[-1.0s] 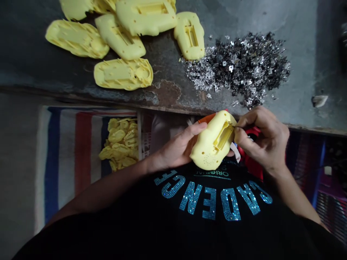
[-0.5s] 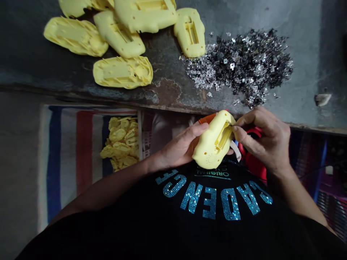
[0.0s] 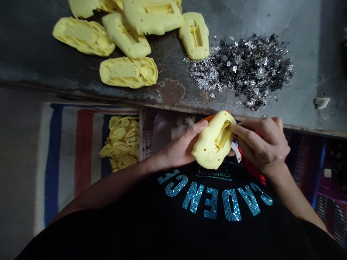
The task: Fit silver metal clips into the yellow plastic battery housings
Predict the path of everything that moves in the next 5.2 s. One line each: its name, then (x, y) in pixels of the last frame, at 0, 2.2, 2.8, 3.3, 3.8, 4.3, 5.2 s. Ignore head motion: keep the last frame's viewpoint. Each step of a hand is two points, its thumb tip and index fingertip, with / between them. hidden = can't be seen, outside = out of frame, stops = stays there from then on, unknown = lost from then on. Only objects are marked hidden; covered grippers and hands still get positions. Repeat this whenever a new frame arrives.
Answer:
yellow plastic battery housing: (214, 141) (194, 145) (186, 120) (179, 119) (193, 129) (201, 135) (203, 133)
small silver metal clip: hidden hidden hidden hidden (217, 117) (206, 122) hidden
right hand: (237, 131)/(228, 127) (201, 141)/(203, 136) (236, 103)/(237, 105) (213, 96)/(213, 100) (217, 118)/(220, 119) (207, 122)/(211, 125) (215, 129)/(196, 121)

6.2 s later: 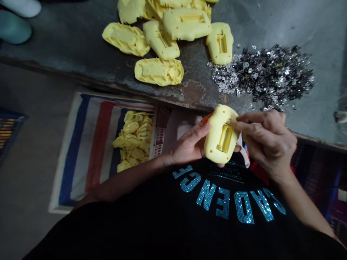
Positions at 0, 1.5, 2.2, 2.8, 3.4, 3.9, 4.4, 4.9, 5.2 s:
yellow plastic battery housing: (221, 134) (219, 131) (217, 125) (212, 119) (210, 120) (214, 120) (215, 121) (223, 125) (222, 129)
small silver metal clip: hidden hidden hidden hidden hidden hidden hidden (252, 118) (240, 121)
left hand: (210, 121)/(227, 113) (214, 139)/(217, 126) (211, 117)/(220, 107) (204, 110)/(216, 104) (199, 111)/(213, 108) (205, 111)/(219, 107) (205, 113)/(218, 110) (215, 111)/(227, 112) (213, 116)/(229, 114)
right hand: (241, 130)/(229, 124) (225, 129)/(226, 101) (263, 108)/(261, 110) (263, 106)/(256, 104) (253, 96)/(251, 97) (253, 95)/(250, 96) (258, 103)/(259, 106) (251, 119)/(252, 118) (240, 127)/(240, 125)

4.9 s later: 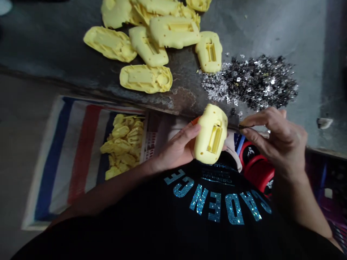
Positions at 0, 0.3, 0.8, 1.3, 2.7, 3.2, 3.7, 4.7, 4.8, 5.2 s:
yellow plastic battery housing: (210, 134) (210, 139) (211, 142) (211, 143) hidden hidden hidden hidden hidden hidden
yellow plastic battery housing: (209, 51) (209, 51) (209, 51) (209, 51) (209, 51) (224, 23) (192, 160) (203, 152) (203, 152) (207, 153)
small silver metal clip: (239, 128) (226, 132) (220, 135) hidden hidden hidden hidden hidden hidden hidden
left hand: (201, 122)/(215, 120) (199, 128)/(217, 123) (201, 130)/(220, 123) (201, 126)/(223, 127) unknown
right hand: (238, 129)/(239, 128) (228, 136)/(227, 136) (224, 139)/(220, 139) (224, 140)/(214, 139) (212, 62)/(220, 47) (204, 36)/(228, 8) (215, 166)/(198, 152) (229, 134)/(227, 134) (230, 135)/(226, 134) (234, 137)/(229, 138)

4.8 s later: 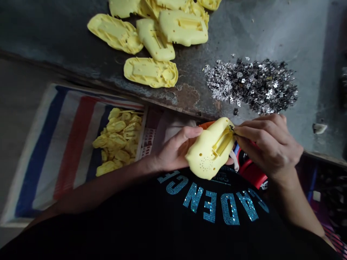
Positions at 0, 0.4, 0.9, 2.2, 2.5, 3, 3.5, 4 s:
yellow plastic battery housing: (211, 148) (214, 149) (214, 151) hidden (148, 124) (174, 129) (192, 137) (198, 144)
left hand: (205, 126)/(236, 129) (211, 129)/(238, 125) (207, 134)/(235, 122) unknown
right hand: (234, 133)/(232, 132) (238, 137)/(234, 136) (239, 137)/(232, 132) (207, 117)/(199, 115) (219, 112)/(216, 110) (209, 113)/(207, 114) (218, 132)/(214, 133) (220, 136)/(216, 137)

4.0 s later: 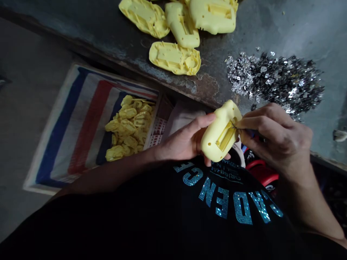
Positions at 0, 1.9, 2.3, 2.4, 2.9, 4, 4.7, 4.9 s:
yellow plastic battery housing: (221, 131) (232, 113) (229, 75) (229, 66) (191, 81) (218, 121) (221, 127) (221, 126)
left hand: (217, 111)/(239, 127) (232, 102)/(230, 95) unknown
right hand: (238, 128)/(235, 128) (255, 131)/(254, 132) unknown

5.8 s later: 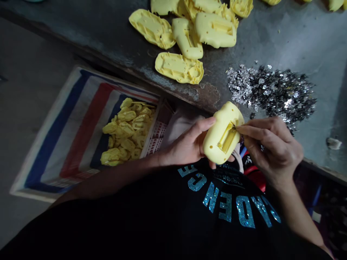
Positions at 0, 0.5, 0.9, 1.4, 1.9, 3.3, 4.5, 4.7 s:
yellow plastic battery housing: (223, 133) (227, 132) (229, 135) (236, 139) (203, 122) (213, 123) (217, 127) (220, 134)
left hand: (220, 115)/(241, 126) (226, 123)/(234, 119) (238, 138)/(235, 123) (233, 152)/(232, 143) (197, 115)/(210, 109) (212, 121)/(218, 110) (215, 116)/(227, 109) (217, 121)/(236, 117)
right hand: (243, 134)/(233, 128) (239, 132)/(242, 110) (230, 135)/(236, 111) (238, 138)/(251, 118) (242, 104)/(237, 102) (244, 125)/(242, 128) (242, 110)/(241, 115) (238, 119)/(239, 123)

